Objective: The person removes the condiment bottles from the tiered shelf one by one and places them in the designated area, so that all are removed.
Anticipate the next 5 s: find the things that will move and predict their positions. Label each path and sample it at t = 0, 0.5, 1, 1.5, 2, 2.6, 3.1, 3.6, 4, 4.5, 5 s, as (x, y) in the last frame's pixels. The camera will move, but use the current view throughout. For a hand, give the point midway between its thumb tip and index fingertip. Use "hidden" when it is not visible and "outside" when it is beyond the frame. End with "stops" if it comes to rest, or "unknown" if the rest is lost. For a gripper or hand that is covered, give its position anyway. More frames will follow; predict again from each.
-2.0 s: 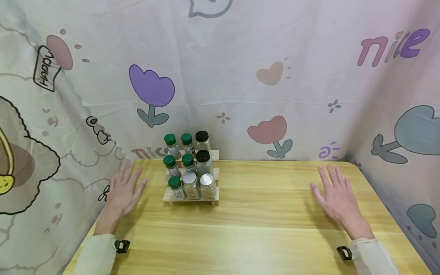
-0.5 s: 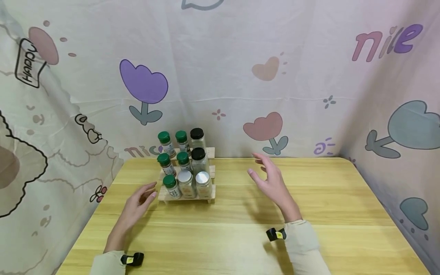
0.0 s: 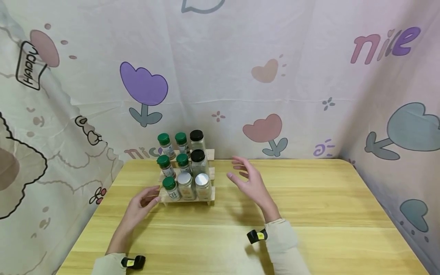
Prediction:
clear spice jar with silver lid: (203, 187) (203, 187) (203, 187) (203, 187) (203, 187) (206, 189) (217, 183) (224, 175) (232, 164) (233, 158) (233, 160)
right hand: (226, 166) (211, 178) (202, 184) (200, 185) (200, 186) (203, 188) (214, 181) (224, 174) (230, 162) (232, 155) (232, 157)

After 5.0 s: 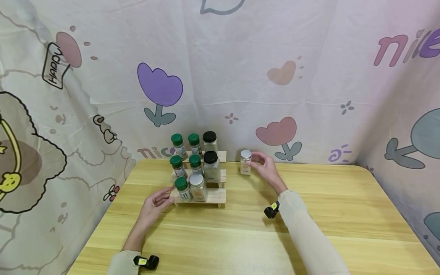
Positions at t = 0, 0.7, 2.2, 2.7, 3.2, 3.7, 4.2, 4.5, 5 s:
right hand: (244, 159) (246, 160) (252, 167) (242, 171) (226, 178) (212, 184) (200, 185) (195, 186) (193, 186)

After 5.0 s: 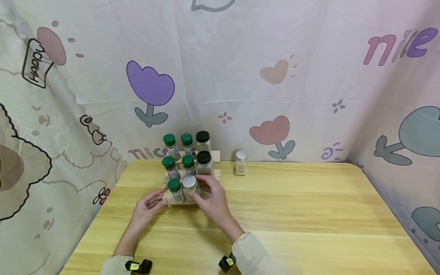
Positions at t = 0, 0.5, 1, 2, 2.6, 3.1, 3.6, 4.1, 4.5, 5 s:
clear spice jar with silver lid: (191, 189) (190, 189) (191, 190) (199, 193) (215, 193) (226, 191) (239, 189) (248, 186) (256, 179) (262, 168)
right hand: (186, 187) (183, 185) (182, 185) (192, 187) (209, 188) (222, 187) (235, 184) (245, 181) (254, 173) (259, 162)

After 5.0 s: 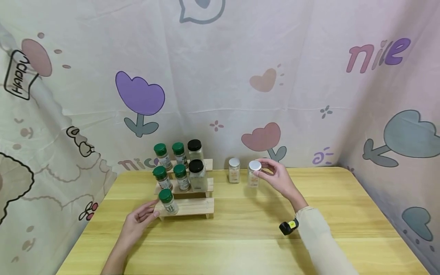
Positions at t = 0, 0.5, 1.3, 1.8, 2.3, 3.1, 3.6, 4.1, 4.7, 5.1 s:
right hand: (252, 169) (251, 164) (251, 163) (253, 160) (263, 154) (250, 174) (233, 184) (213, 195) (184, 206) (168, 200)

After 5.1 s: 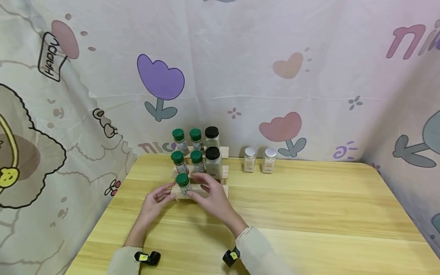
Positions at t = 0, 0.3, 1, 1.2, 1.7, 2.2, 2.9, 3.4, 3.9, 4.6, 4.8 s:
spice bottle with green cap: (184, 185) (184, 185) (185, 185) (185, 188) (187, 193) (197, 198) (225, 197) (242, 190) (268, 179) (290, 164) (292, 161)
right hand: (184, 185) (178, 182) (175, 181) (175, 182) (177, 187) (188, 194) (218, 193) (237, 186) (265, 174) (289, 158) (292, 154)

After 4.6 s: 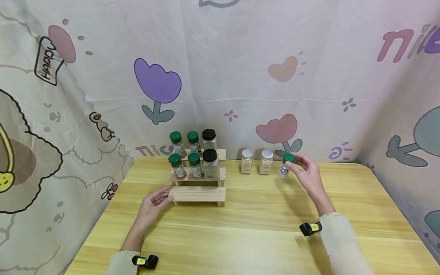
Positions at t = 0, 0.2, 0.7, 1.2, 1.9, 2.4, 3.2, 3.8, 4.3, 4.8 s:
right hand: (286, 159) (288, 155) (286, 153) (284, 156) (288, 156) (294, 156) (287, 162) (277, 165) (259, 172) (240, 177)

